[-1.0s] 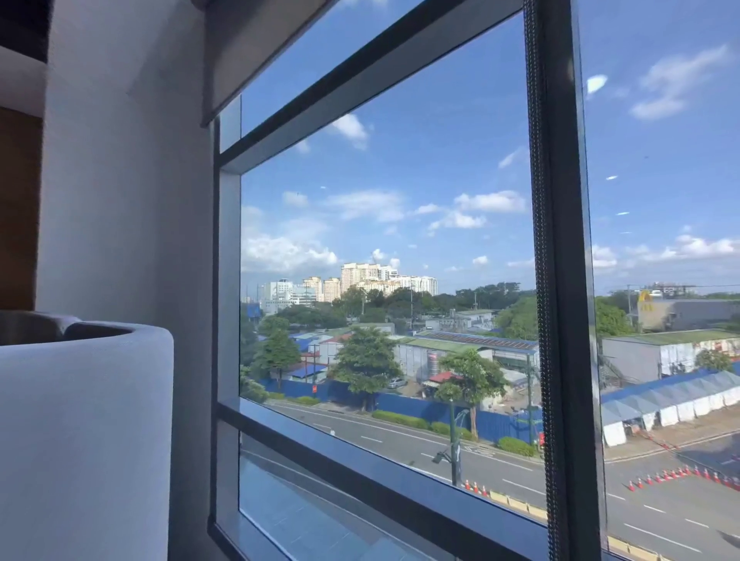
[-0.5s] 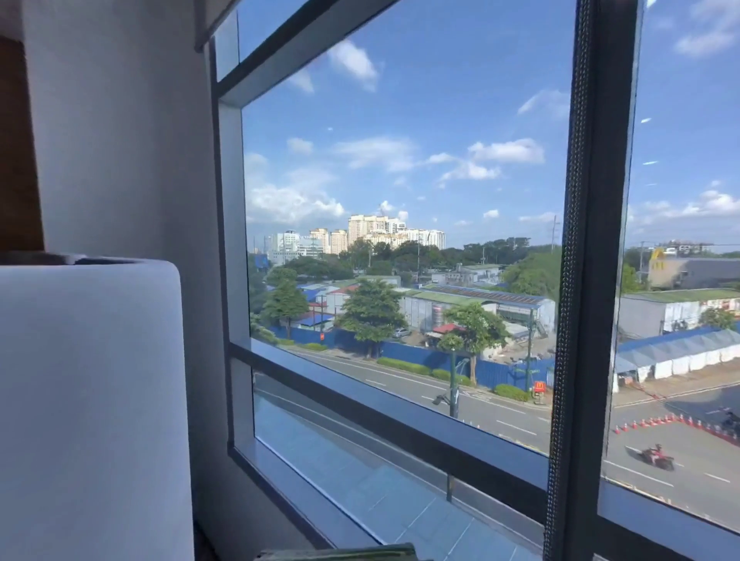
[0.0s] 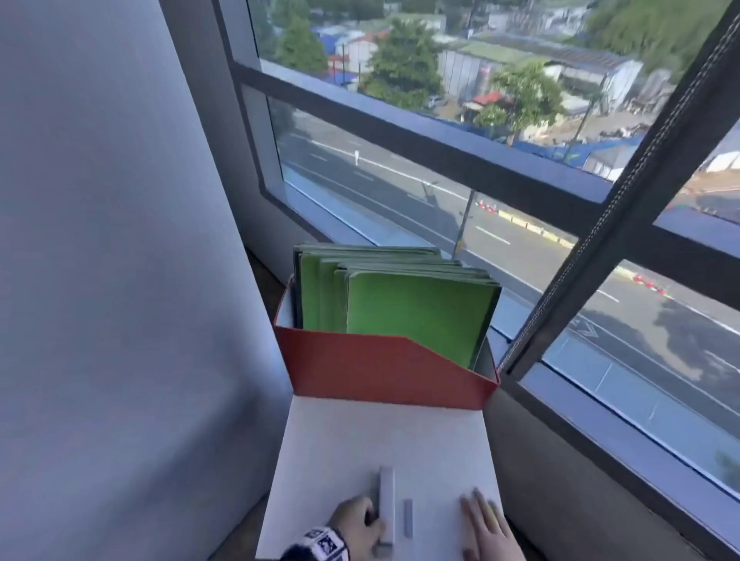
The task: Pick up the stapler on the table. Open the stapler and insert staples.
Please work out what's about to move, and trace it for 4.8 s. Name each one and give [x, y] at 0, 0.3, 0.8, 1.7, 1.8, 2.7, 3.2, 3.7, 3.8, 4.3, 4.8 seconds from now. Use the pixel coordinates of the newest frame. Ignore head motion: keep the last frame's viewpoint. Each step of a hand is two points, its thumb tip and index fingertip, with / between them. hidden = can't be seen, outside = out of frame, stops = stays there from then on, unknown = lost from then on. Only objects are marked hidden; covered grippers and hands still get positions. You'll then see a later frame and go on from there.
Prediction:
light grey stapler: [387, 507] [387, 507] [386, 506] [376, 482] [376, 471] [383, 464] [390, 461] [393, 458] [391, 458] [386, 459] [379, 447]

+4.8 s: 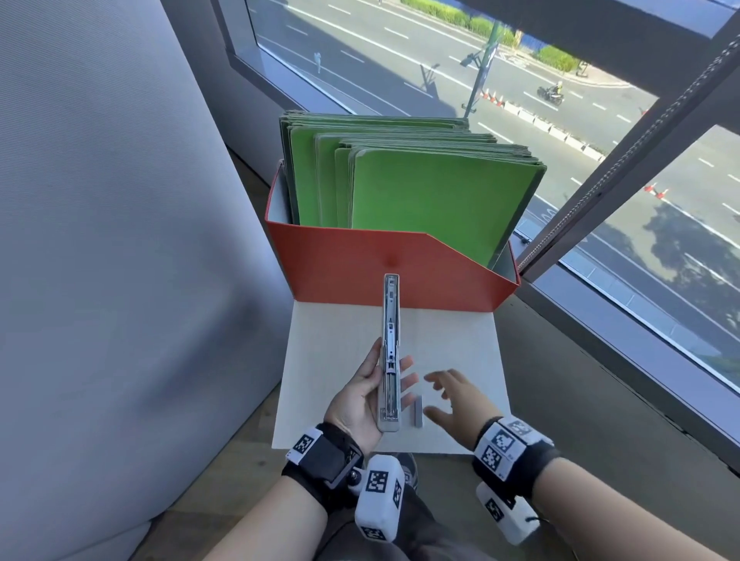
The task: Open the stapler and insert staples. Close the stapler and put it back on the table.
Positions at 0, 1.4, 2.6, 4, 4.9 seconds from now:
light grey stapler: [391, 353] [393, 357] [395, 351] [398, 365] [396, 377]
strip of staples: [417, 412] [407, 366] [398, 384] hidden hidden
left hand: [379, 369]/[388, 342] [386, 373]/[390, 344] [389, 368]/[393, 340] [388, 381]/[398, 355] [399, 353]/[404, 344]
right hand: [425, 404]/[426, 375] [412, 362]/[412, 354] [402, 376]/[395, 366] [402, 286]/[396, 284] [406, 390]/[407, 375]

